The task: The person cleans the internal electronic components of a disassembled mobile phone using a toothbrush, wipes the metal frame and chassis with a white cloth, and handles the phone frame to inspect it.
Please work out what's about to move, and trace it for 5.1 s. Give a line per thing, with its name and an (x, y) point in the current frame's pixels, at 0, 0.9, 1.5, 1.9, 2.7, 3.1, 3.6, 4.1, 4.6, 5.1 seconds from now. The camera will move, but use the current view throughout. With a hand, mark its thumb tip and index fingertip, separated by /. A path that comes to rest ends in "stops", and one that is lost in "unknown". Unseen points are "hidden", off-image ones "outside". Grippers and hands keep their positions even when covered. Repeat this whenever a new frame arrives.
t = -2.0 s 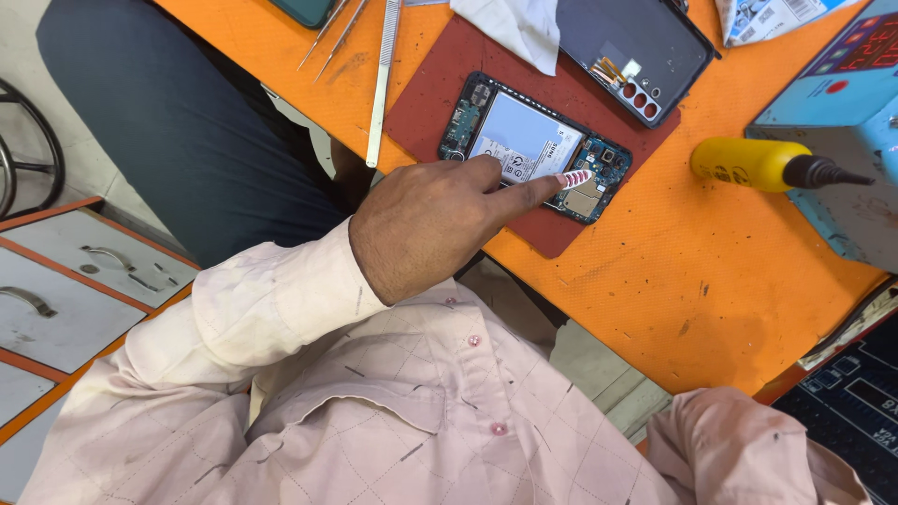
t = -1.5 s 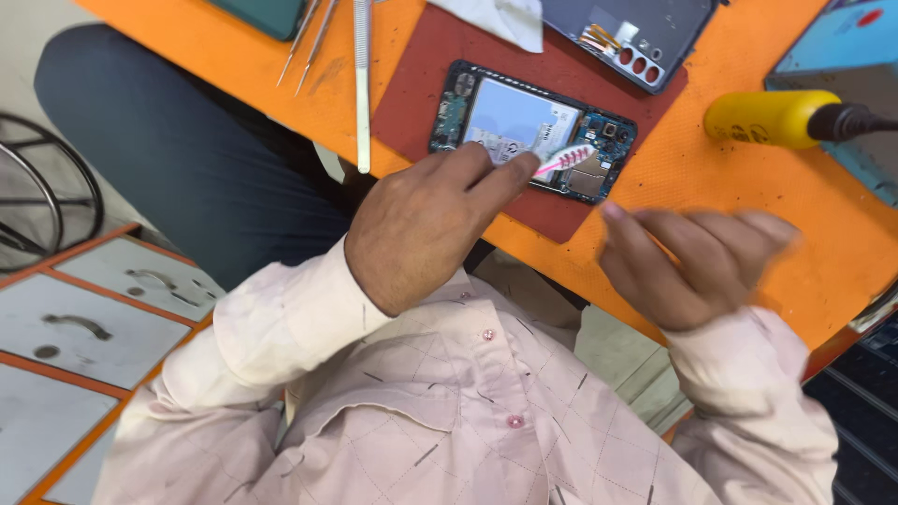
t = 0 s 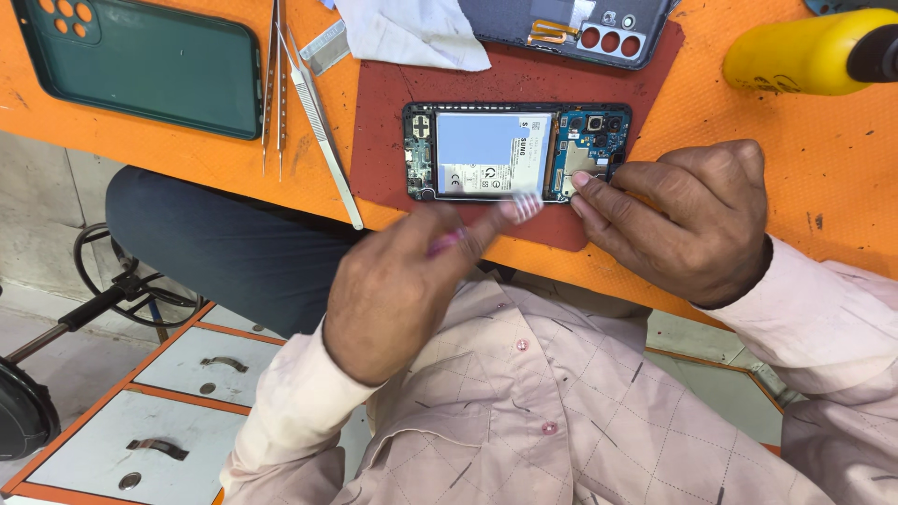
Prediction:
pink and white toothbrush: (452, 238) (339, 93) (340, 64) (330, 74) (330, 74) (352, 65) (519, 167) (506, 230) (537, 165) (481, 179)
opened phone frame with battery and circuit board: (514, 153) (514, 153) (519, 144) (501, 155) (546, 199) (549, 198) (547, 198) (548, 191) (561, 185) (578, 204)
left hand: (456, 258)/(503, 207) (355, 99)/(381, 42) (508, 178)/(499, 93) (498, 222)/(483, 105) (482, 253)/(439, 195) (369, 109)/(332, 67) (463, 212)/(493, 163) (513, 216)/(525, 135) (517, 193)/(589, 129) (453, 228)/(452, 173)
right hand: (585, 204)/(582, 178) (583, 202)/(582, 189) (593, 209)/(601, 199) (623, 189)/(639, 180) (602, 182)/(614, 147) (604, 191)/(609, 157) (594, 202)/(594, 174) (599, 240)/(593, 228) (571, 268)/(567, 241) (589, 273)/(583, 221)

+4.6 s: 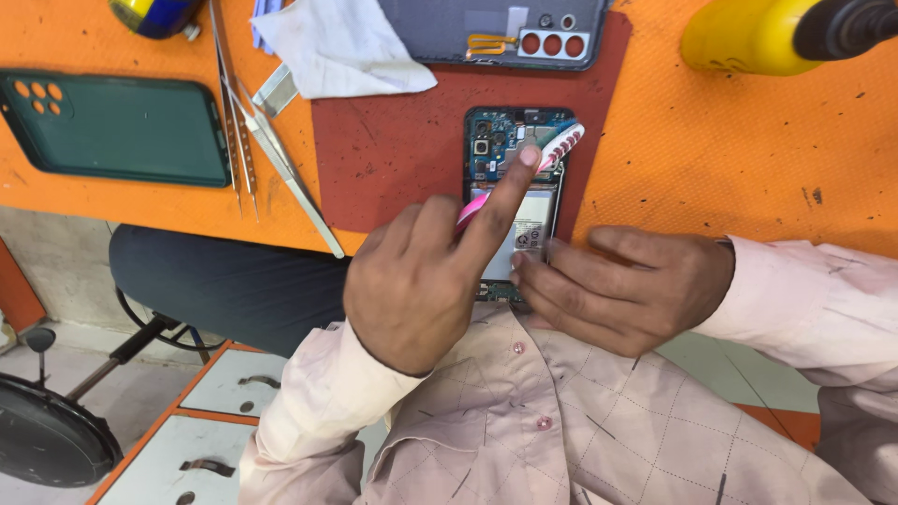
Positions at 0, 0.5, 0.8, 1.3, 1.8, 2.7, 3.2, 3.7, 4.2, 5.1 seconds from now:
pink and white toothbrush: (474, 208) (417, 230) (443, 228) (460, 285) (393, 239) (372, 265) (395, 284) (450, 371) (388, 280) (384, 232)
opened phone frame with battery and circuit board: (521, 206) (538, 225) (550, 233) (561, 246) (570, 245) (573, 245) (578, 248) (577, 239) stops
left hand: (468, 227)/(523, 163) (410, 269)/(389, 228) (433, 278)/(422, 231) (445, 319)/(436, 282) (419, 285)/(386, 237) (419, 268)/(350, 211) (441, 287)/(378, 231) (460, 381)/(431, 342) (429, 283)/(377, 223) (425, 283)/(382, 235)
right hand: (536, 292)/(527, 267) (552, 297)/(538, 249) (572, 273)/(558, 264) (580, 277)/(561, 271) (580, 276)/(570, 268) (578, 291)/(576, 271) (584, 278)/(574, 269) (598, 274)/(580, 265) (587, 287)/(578, 271) (595, 277)/(580, 266)

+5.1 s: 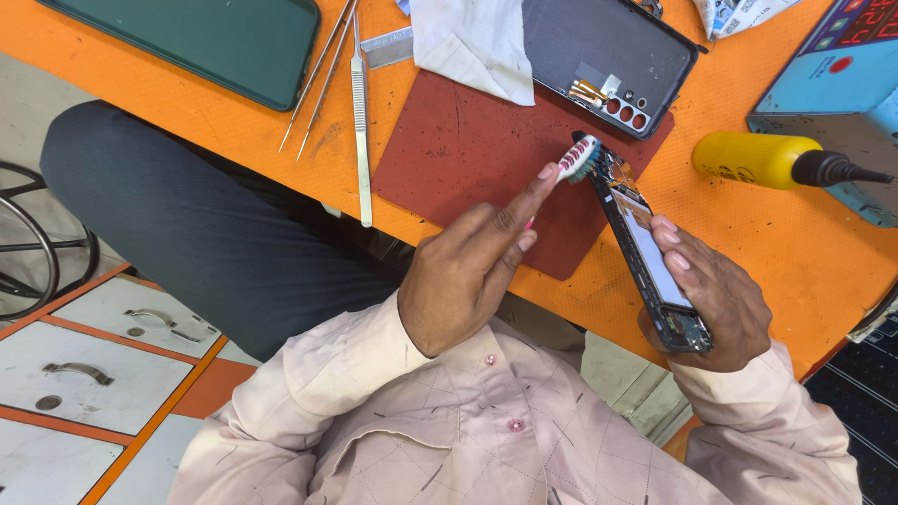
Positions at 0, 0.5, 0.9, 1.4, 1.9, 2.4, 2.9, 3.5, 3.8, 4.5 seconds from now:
pink and white toothbrush: (563, 170) (570, 170) (593, 207) (540, 205) (627, 296) (609, 235) (550, 223) (638, 363) (627, 309) (601, 213)
opened phone frame with battery and circuit board: (641, 243) (644, 245) (648, 244) (646, 245) (645, 237) (646, 240) (643, 241) (641, 241) (637, 235) (663, 204)
left hand: (527, 239)/(547, 175) (530, 247)/(554, 182) (529, 264)/(550, 196) (537, 231)/(549, 161) (556, 326)/(586, 276) (555, 299)/(589, 272) (545, 252)/(548, 193) (569, 361)/(609, 339) (565, 346)/(602, 314) (556, 267)/(593, 220)
right hand: (652, 273)/(673, 251) (654, 272)/(674, 251) (664, 270)/(680, 248) (658, 273)/(674, 249) (640, 278)/(677, 248) (650, 276)/(681, 247) (654, 271)/(675, 246) (618, 303)/(672, 251) (624, 273)/(663, 239) (676, 227)/(689, 191)

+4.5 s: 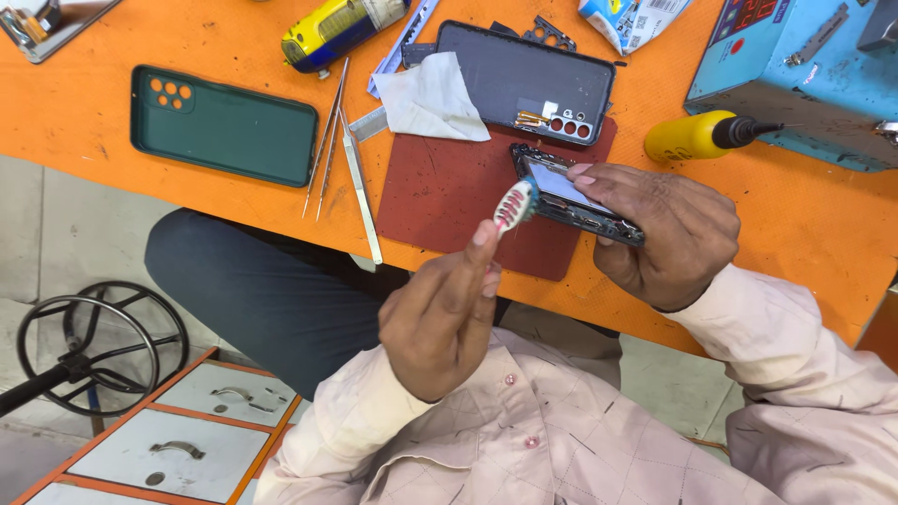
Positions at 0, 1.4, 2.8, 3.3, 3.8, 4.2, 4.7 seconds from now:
pink and white toothbrush: (504, 220) (497, 214) (545, 331) (479, 250) (467, 194) (461, 193) (516, 223)
opened phone frame with battery and circuit board: (572, 198) (572, 211) (555, 220) (546, 203) (528, 204) stops
left hand: (491, 274)/(483, 229) (540, 238)/(556, 194) (536, 332)/(562, 302) (480, 261)/(468, 222) (460, 248)/(453, 204) (456, 252)/(451, 208) (484, 281)/(504, 235)
right hand: (589, 215)/(593, 180) (578, 229)/(584, 184) (562, 225)/(571, 192) (560, 226)/(566, 201) (543, 215)/(542, 197) (551, 228)/(550, 198) (555, 233)/(547, 201)

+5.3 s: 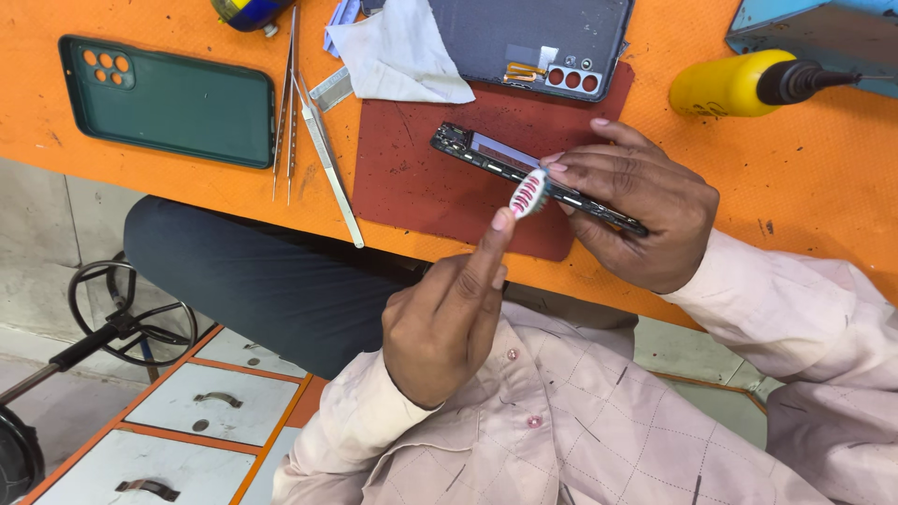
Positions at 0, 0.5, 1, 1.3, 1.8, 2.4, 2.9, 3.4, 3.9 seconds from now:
pink and white toothbrush: (518, 208) (556, 293) (542, 289) (496, 256) (529, 231) (555, 275) (512, 244) (565, 260) (416, 214)
opened phone frame with battery and circuit board: (539, 177) (533, 179) (527, 179) (531, 179) (528, 180) stops
left hand: (500, 274)/(509, 220) (545, 311)/(595, 267) (529, 298)/(568, 247) (490, 276)/(496, 228) (488, 259)/(537, 209) (538, 289)/(587, 256) (525, 275)/(562, 247) (543, 285)/(580, 258) (412, 225)/(411, 215)
right hand: (566, 204)/(559, 168) (562, 212)/(550, 173) (564, 214)/(549, 176) (556, 205)/(549, 171) (550, 216)/(543, 175) (554, 226)/(541, 177) (547, 226)/(541, 173) (550, 221)/(535, 172) (553, 206)/(541, 173)

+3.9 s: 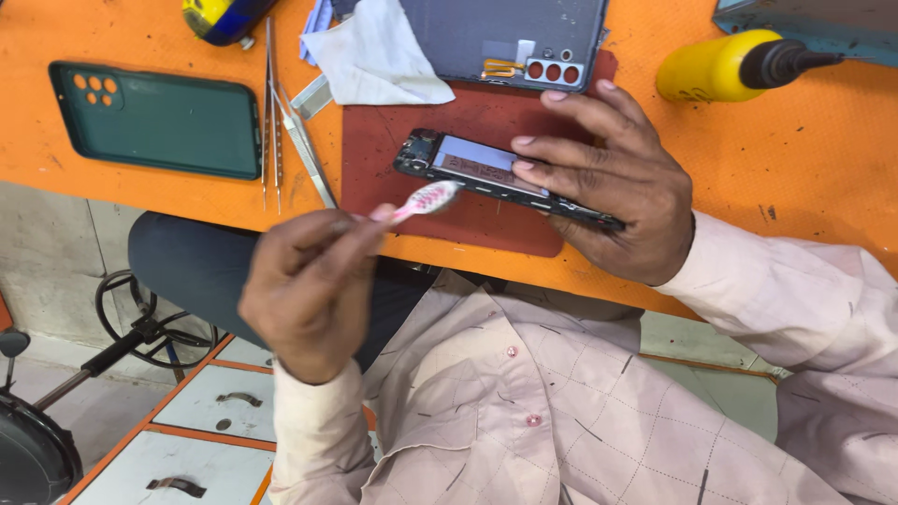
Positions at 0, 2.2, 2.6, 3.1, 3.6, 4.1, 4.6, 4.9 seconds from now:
pink and white toothbrush: (396, 216) hidden hidden hidden hidden hidden (354, 240) (433, 178)
opened phone frame with battery and circuit board: (508, 180) (494, 174) (491, 176) (493, 169) (496, 169) (506, 172) stops
right hand: (540, 199)/(523, 166) (515, 190)/(496, 161) (516, 189)/(493, 161) (515, 184)/(496, 159) (519, 182)/(497, 157) (529, 186)/(511, 158) stops

